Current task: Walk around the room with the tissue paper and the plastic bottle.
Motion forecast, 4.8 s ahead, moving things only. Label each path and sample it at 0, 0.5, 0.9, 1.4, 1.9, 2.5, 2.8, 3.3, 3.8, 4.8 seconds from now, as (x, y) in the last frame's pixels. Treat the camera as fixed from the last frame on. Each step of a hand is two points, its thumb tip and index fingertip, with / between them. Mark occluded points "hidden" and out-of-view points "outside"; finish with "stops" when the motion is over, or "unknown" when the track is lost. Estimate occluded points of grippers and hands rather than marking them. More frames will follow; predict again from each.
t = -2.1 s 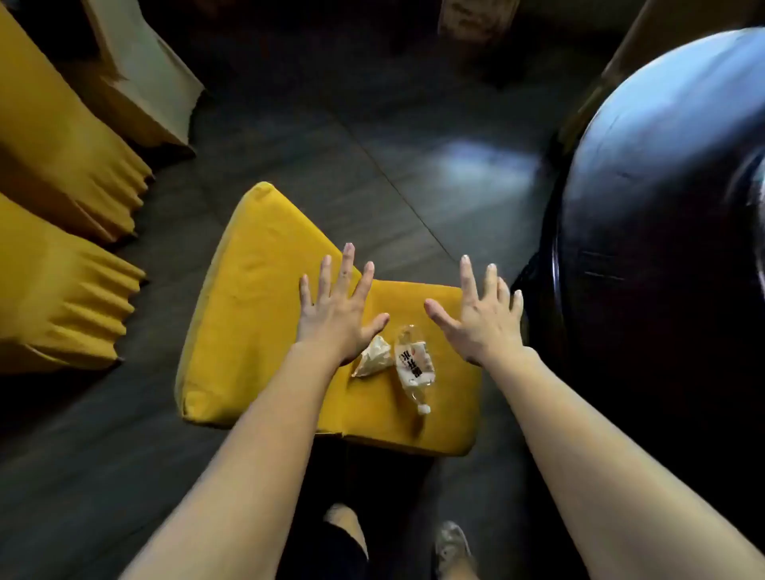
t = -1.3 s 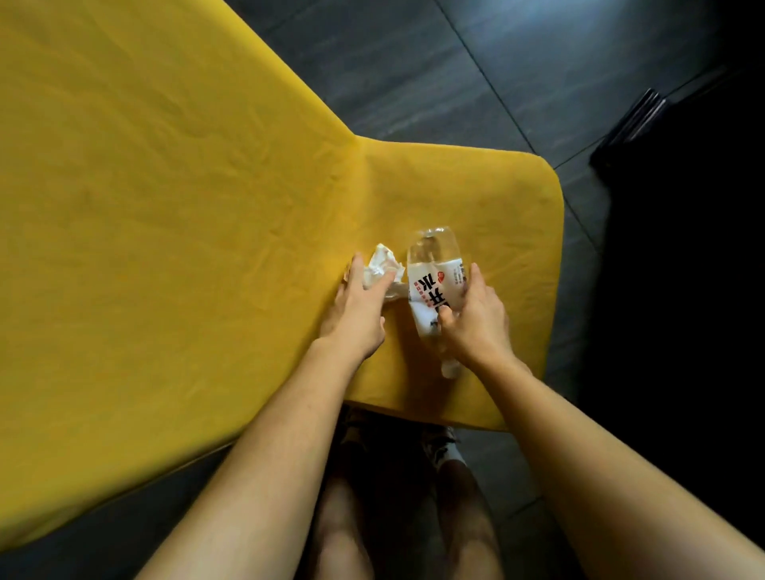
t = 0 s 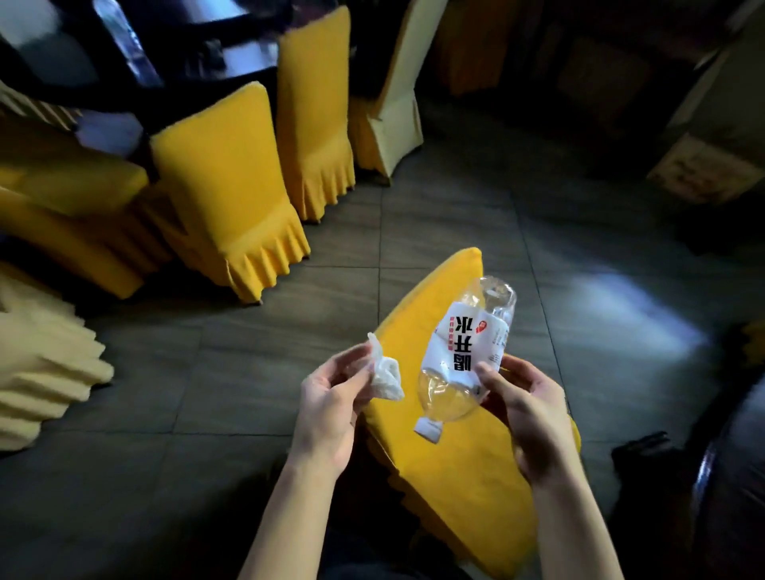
clear plastic bottle with white label: (467, 350) (257, 213) (279, 164) (386, 82) (501, 57) (617, 50) (715, 48) outside outside outside
crumpled white tissue: (382, 372) (173, 215) (212, 154) (329, 71) (461, 48) (583, 34) (671, 30) outside outside outside
left hand: (375, 366)/(375, 347) (177, 213)/(176, 204) (214, 163)/(221, 155) (330, 81)/(335, 79) (458, 55)/(464, 51) (581, 38)/(586, 40) (665, 37)/(672, 35) outside outside outside
right hand: (476, 368)/(480, 358) (283, 236)/(291, 228) (302, 185)/(308, 179) (399, 104)/(404, 101) (505, 79)/(511, 79) (614, 68)/(623, 71) (709, 69)/(716, 71) outside outside outside

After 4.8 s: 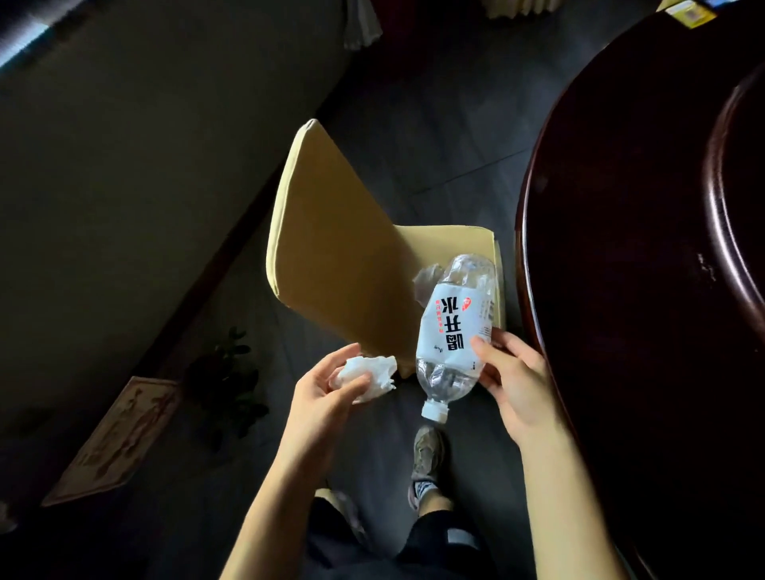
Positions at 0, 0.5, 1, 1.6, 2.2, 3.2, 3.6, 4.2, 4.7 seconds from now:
clear plastic bottle with white label: (455, 330) (447, 294) (455, 306) (466, 311) (457, 243) (156, 136) (127, 101) outside outside
crumpled white tissue: (367, 375) (398, 274) (433, 291) (433, 297) (409, 245) (51, 147) (32, 106) outside outside
crumpled white tissue: (428, 282) (428, 282) (428, 282) (432, 284) (408, 236) hidden hidden hidden hidden
left hand: (370, 380)/(365, 347) (400, 279)/(396, 265) (436, 293)/(430, 278) (430, 297)/(426, 295) (408, 250)/(405, 217) (44, 152)/(54, 135) (32, 114)/(35, 107) outside outside
right hand: (473, 343)/(470, 329) (455, 304)/(457, 294) (460, 315)/(465, 309) (471, 320)/(473, 314) (466, 254)/(468, 245) (158, 137)/(180, 137) (128, 98)/(150, 100) outside outside

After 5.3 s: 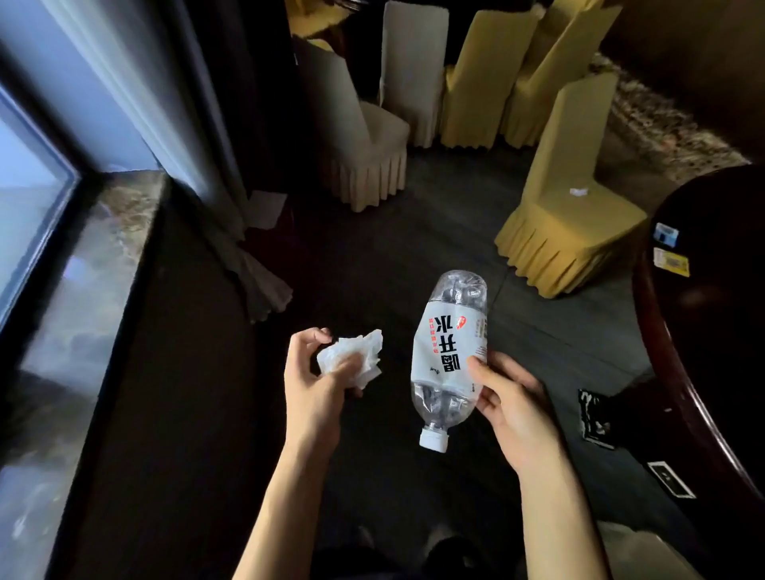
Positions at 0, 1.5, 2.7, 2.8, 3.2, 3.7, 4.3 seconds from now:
clear plastic bottle with white label: (449, 353) (574, 135) (660, 105) (658, 111) (642, 146) (611, 180) (625, 172)
crumpled white tissue: (353, 358) (533, 118) (627, 94) (625, 104) (609, 151) (584, 193) (599, 182)
small crumpled white tissue: (578, 191) (578, 191) (578, 191) (578, 191) (578, 191) (583, 193) (595, 189)
left hand: (358, 361)/(336, 347) (537, 116)/(536, 112) (625, 93)/(630, 89) (623, 102)/(626, 102) (608, 152)/(610, 150) (582, 192)/(584, 192) (602, 180)/(607, 180)
right hand: (469, 364)/(464, 350) (582, 139)/(582, 135) (663, 107)/(662, 110) (662, 112)/(662, 115) (645, 147)/(647, 149) (615, 181)/(618, 184) (629, 173)/(632, 175)

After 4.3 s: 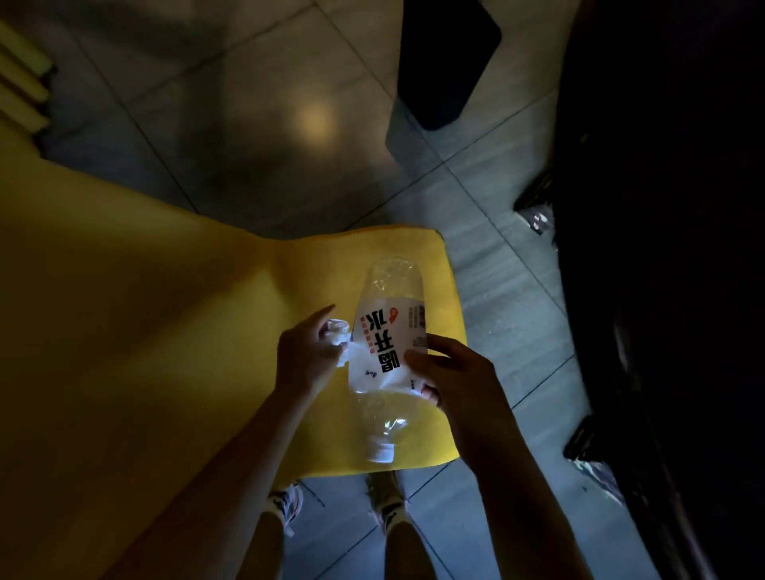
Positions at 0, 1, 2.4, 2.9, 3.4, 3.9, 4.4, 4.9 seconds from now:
clear plastic bottle with white label: (388, 350) hidden hidden hidden hidden outside outside outside
crumpled white tissue: (336, 341) hidden hidden hidden hidden outside outside outside

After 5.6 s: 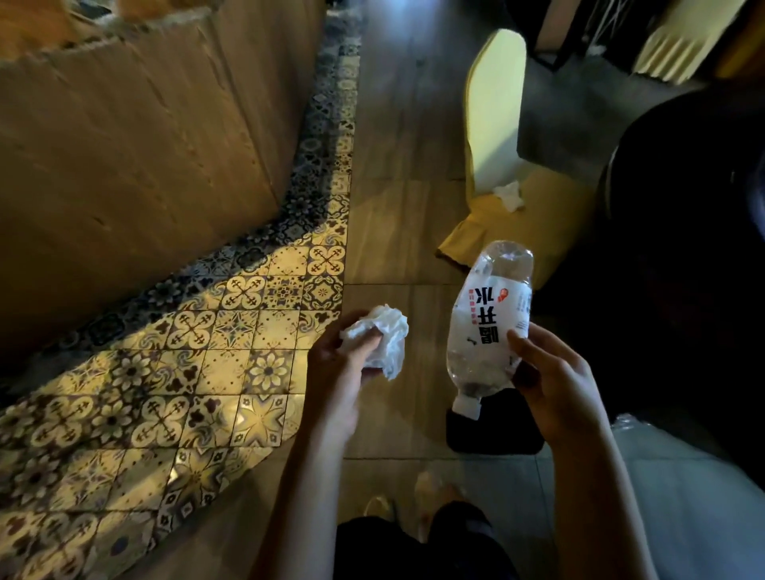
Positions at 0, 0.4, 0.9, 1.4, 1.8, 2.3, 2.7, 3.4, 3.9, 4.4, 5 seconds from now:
clear plastic bottle with white label: (490, 321) (504, 246) (510, 176) (527, 141) (539, 154) (556, 172) (539, 209) (520, 231) (563, 180) (594, 209) (533, 331)
crumpled white tissue: (379, 338) (404, 250) (418, 177) (444, 118) (473, 122) (506, 147) (510, 195) (499, 228) (524, 179) (565, 188) (539, 263)
crumpled white tissue: (509, 195) (509, 195) (509, 195) (509, 195) (509, 195) (509, 195) (509, 195) (509, 194) (546, 141) hidden hidden
left hand: (380, 335)/(373, 312) (410, 227)/(406, 212) (425, 139)/(423, 128) (447, 70)/(447, 67) (475, 70)/(478, 69) (523, 96)/(521, 101) (528, 159)/(528, 156) (514, 195)/(515, 198) (536, 140)/(545, 141) (567, 128)/(586, 130) (536, 201)/(546, 210)
right hand: (515, 334)/(509, 321) (521, 226)/(517, 224) (522, 132)/(518, 138) (520, 91)/(520, 91) (533, 93)/(536, 95) (566, 116)/(567, 118) (558, 160)/(559, 163) (541, 189)/(544, 191) (581, 126)/(583, 131) (596, 129)/(601, 138) (523, 240)/(531, 252)

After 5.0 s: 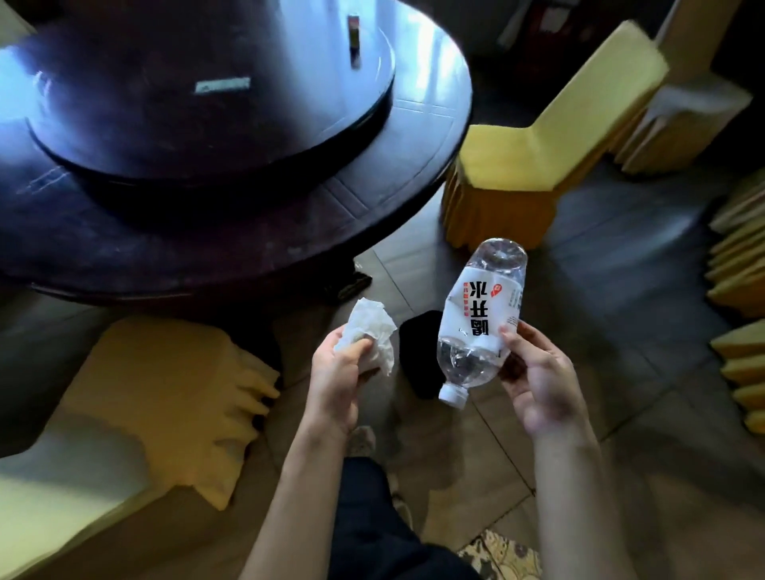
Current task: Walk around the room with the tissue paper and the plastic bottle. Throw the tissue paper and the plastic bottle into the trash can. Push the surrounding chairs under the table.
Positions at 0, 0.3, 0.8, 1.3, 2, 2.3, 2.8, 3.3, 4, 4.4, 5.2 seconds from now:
clear plastic bottle with white label: (482, 315) (522, 300) (496, 303) (469, 355) (433, 353) (433, 353) (433, 353) (433, 353) hidden hidden hidden
crumpled white tissue: (368, 335) (403, 317) (431, 325) (434, 361) (427, 367) (438, 355) (438, 355) (438, 355) hidden hidden hidden
left hand: (367, 344)/(370, 331) (417, 313)/(416, 301) (448, 306)/(437, 300) (445, 341)/(433, 343) (437, 350)/(423, 350) (441, 344)/(421, 346) (430, 272)/(398, 270) (370, 238)/(298, 223) outside outside outside
right hand: (498, 330)/(494, 319) (551, 300)/(547, 291) (517, 278)/(515, 274) (479, 335)/(477, 331) (452, 346)/(454, 340) (464, 342)/(464, 334) (463, 253)/(466, 229) (389, 208)/(388, 154) (33, 577)/(10, 470) outside outside

